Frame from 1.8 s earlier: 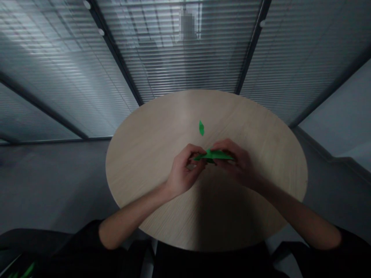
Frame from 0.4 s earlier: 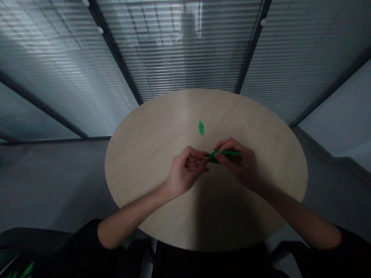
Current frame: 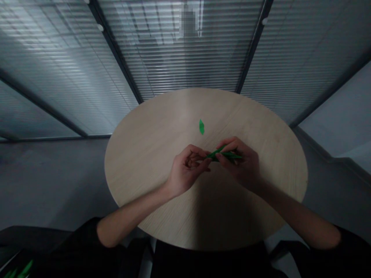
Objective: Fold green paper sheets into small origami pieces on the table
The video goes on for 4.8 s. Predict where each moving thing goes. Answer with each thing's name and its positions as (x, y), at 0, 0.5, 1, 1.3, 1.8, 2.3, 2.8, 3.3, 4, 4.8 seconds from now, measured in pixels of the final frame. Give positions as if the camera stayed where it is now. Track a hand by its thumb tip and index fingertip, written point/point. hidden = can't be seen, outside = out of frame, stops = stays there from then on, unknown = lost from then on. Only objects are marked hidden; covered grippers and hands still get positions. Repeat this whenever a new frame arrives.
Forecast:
green folded origami paper: (218, 155) (216, 155) (217, 156) (217, 154) (217, 155) (217, 156) (216, 157) (216, 156) (214, 154) (209, 155)
left hand: (212, 162)/(204, 159) (213, 160)/(204, 156) (210, 157)/(206, 156) (210, 159)/(205, 153) (209, 156)/(206, 155) (213, 160)/(205, 155) (211, 160)/(204, 156) (214, 162)/(211, 164) (210, 158)/(207, 162) (211, 159)/(206, 168)
right hand: (217, 156)/(222, 156) (217, 156)/(221, 158) (218, 154)/(223, 156) (218, 154)/(224, 156) (218, 154)/(223, 156) (215, 158)/(219, 159) (215, 156)/(222, 158) (215, 157)/(221, 159) (212, 160)/(217, 147) (213, 158)/(214, 155)

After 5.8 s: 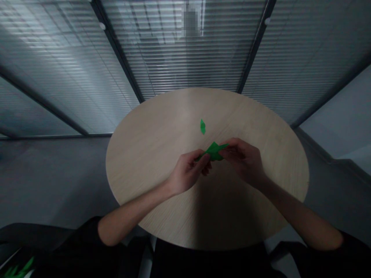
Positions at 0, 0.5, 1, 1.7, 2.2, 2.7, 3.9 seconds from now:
green folded origami paper: (214, 152) (216, 150) (216, 150) (210, 151) (205, 163) (202, 162) (194, 158)
left hand: (211, 155)/(211, 165) (211, 156)/(215, 164) (210, 155)/(215, 164) (211, 162)/(207, 144) (212, 166)/(216, 160) (212, 164)/(210, 158) (208, 157)/(202, 156)
right hand: (219, 152)/(221, 150) (222, 149)/(224, 147) (222, 148)/(224, 146) (219, 153)/(220, 149) (214, 161)/(216, 161) (217, 158)/(217, 159) (215, 157)/(215, 156)

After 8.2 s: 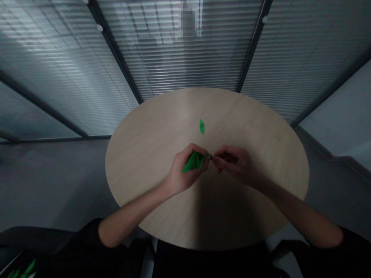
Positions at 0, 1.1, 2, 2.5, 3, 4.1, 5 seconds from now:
green folded origami paper: (195, 161) (197, 163) (200, 161) (202, 161) (205, 160) (209, 160) (208, 151)
left hand: (209, 161)/(204, 158) (208, 165)/(207, 160) (207, 166)/(208, 152) (206, 168)/(211, 148) (207, 167)/(214, 146) (207, 169)/(218, 147) (205, 158)/(207, 153)
right hand: (212, 160)/(214, 162) (213, 160)/(216, 163) (211, 159)/(213, 162) (211, 160)/(211, 163) (212, 159)/(211, 161) (212, 160)/(213, 164) (211, 156)/(208, 155)

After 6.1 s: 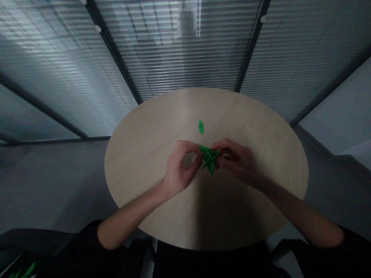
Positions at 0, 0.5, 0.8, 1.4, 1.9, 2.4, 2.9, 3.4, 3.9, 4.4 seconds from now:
left hand: (200, 154)/(201, 154) (209, 163)/(210, 159) (204, 160)/(204, 158) (206, 160)/(200, 153) (207, 160)/(205, 152) (206, 161)/(204, 152) (207, 161)/(204, 152) (207, 161)/(204, 154) (204, 158)/(205, 154) (204, 158)/(204, 154)
right hand: (215, 159)/(213, 152) (215, 157)/(215, 154) (216, 161)/(215, 155) (211, 165)/(211, 154) (215, 161)/(214, 159) (214, 162)/(214, 159) (215, 161)/(215, 161) (215, 162)/(214, 162) (216, 159)/(213, 156) (220, 154)/(213, 148)

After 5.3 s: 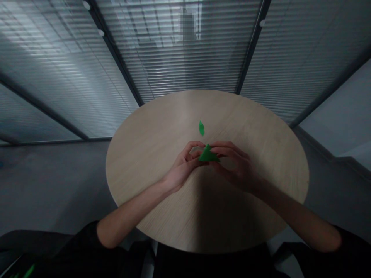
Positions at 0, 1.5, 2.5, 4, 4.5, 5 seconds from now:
green folded origami paper: (208, 155) (215, 153) (213, 154) (217, 156) stops
left hand: (208, 158)/(204, 147) (208, 162)/(208, 155) (207, 160)/(207, 157) (211, 164)/(204, 161) (212, 161)/(212, 157) (215, 162)/(212, 154)
right hand: (213, 164)/(210, 153) (219, 160)/(216, 158) (218, 158)/(216, 157) (219, 159)/(220, 160) (217, 160)/(217, 160) (217, 156)/(219, 157)

